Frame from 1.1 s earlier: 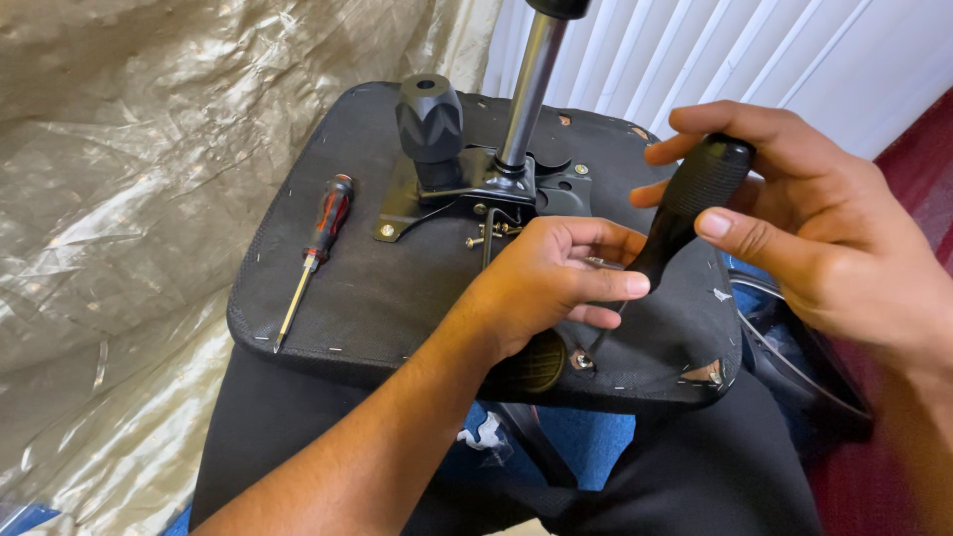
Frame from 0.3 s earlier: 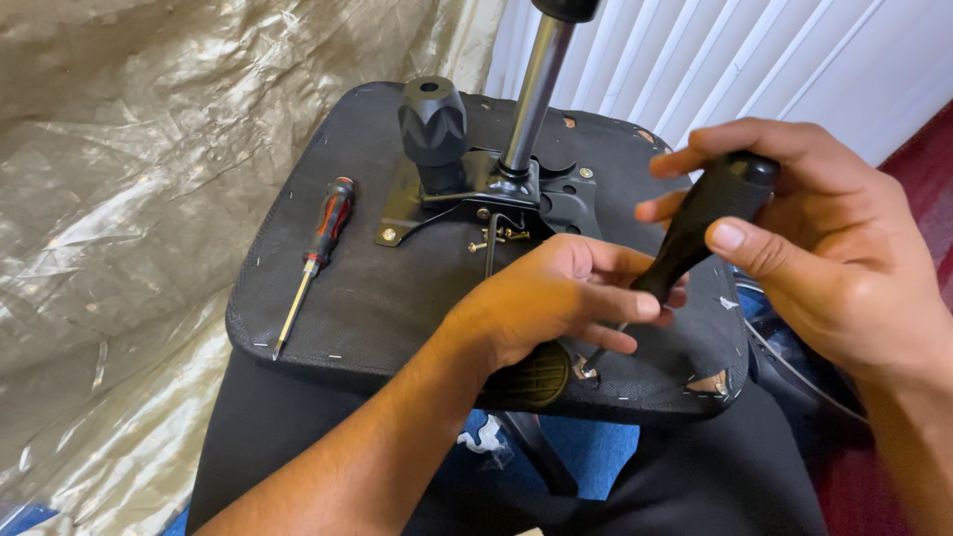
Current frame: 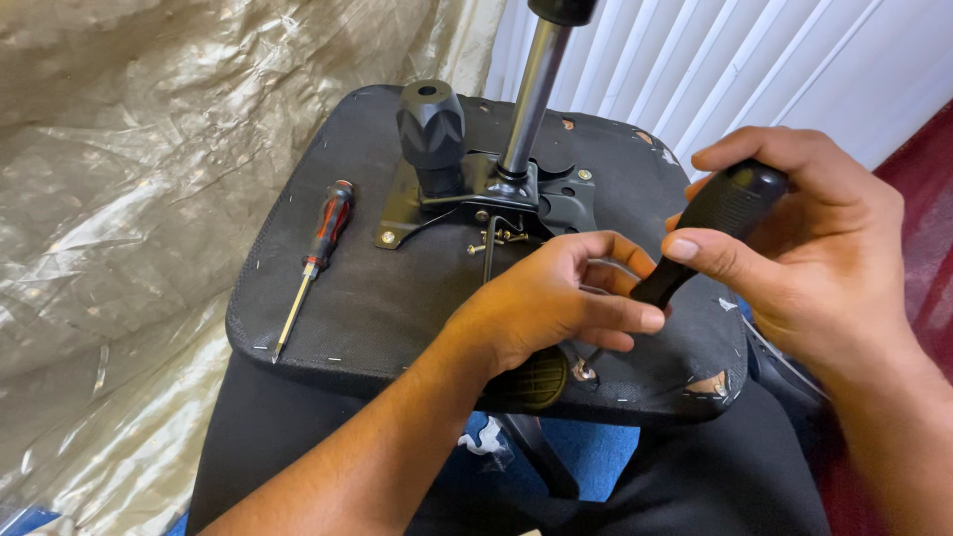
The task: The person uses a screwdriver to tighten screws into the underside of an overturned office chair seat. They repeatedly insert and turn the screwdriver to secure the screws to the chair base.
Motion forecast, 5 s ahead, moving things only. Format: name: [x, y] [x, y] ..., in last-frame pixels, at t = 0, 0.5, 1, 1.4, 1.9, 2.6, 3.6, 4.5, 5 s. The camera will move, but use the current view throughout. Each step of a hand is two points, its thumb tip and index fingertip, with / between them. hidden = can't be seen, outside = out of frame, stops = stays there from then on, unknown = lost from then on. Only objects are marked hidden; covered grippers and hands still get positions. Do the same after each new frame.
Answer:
black-handled screwdriver: [692, 246] [688, 245] [686, 252] [686, 241] [689, 243] [688, 238] [671, 253] [670, 246] [697, 237]
left hand: [655, 319]/[655, 279] [638, 297]/[665, 281] [656, 310]/[667, 275] [644, 287]/[676, 272] [655, 306]/[667, 267] [659, 314]/[659, 272] [654, 301]/[662, 271] [652, 303]/[667, 264] [643, 317]/[661, 288]
right hand: [674, 239]/[703, 160] [730, 222]/[706, 136] [691, 222]/[698, 153] [729, 221]/[701, 131] [723, 218]/[699, 149] [679, 247]/[694, 166] [672, 228]/[688, 154] [692, 223]/[681, 152] [707, 203]/[721, 121]

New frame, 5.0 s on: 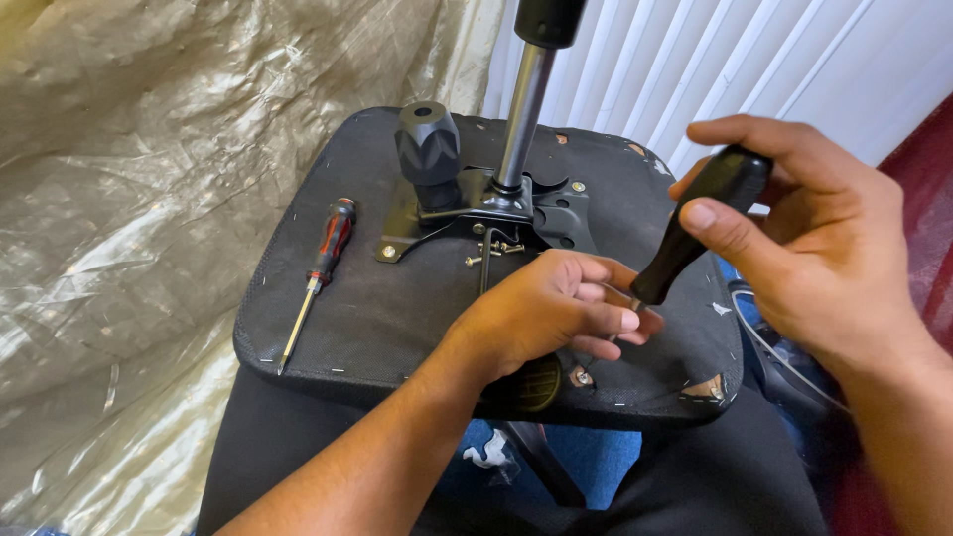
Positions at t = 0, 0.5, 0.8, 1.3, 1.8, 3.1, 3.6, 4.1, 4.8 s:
black-handled screwdriver: [681, 243] [672, 247] [668, 247] [666, 254] [662, 258] [664, 245] stops
left hand: [634, 320]/[652, 293] [622, 327]/[648, 306] [621, 331]/[650, 308] [618, 334]/[649, 309] [621, 337]/[649, 313] [638, 292]/[662, 262] [639, 316]/[658, 277] [637, 310]/[661, 279] [632, 289]/[651, 262]
right hand: [686, 209]/[695, 133] [707, 228]/[680, 150] [693, 230]/[672, 155] [690, 242]/[673, 161] [679, 252]/[668, 170] [687, 217]/[673, 150] [657, 240]/[668, 170] [673, 236]/[664, 155] [691, 227]/[668, 141]

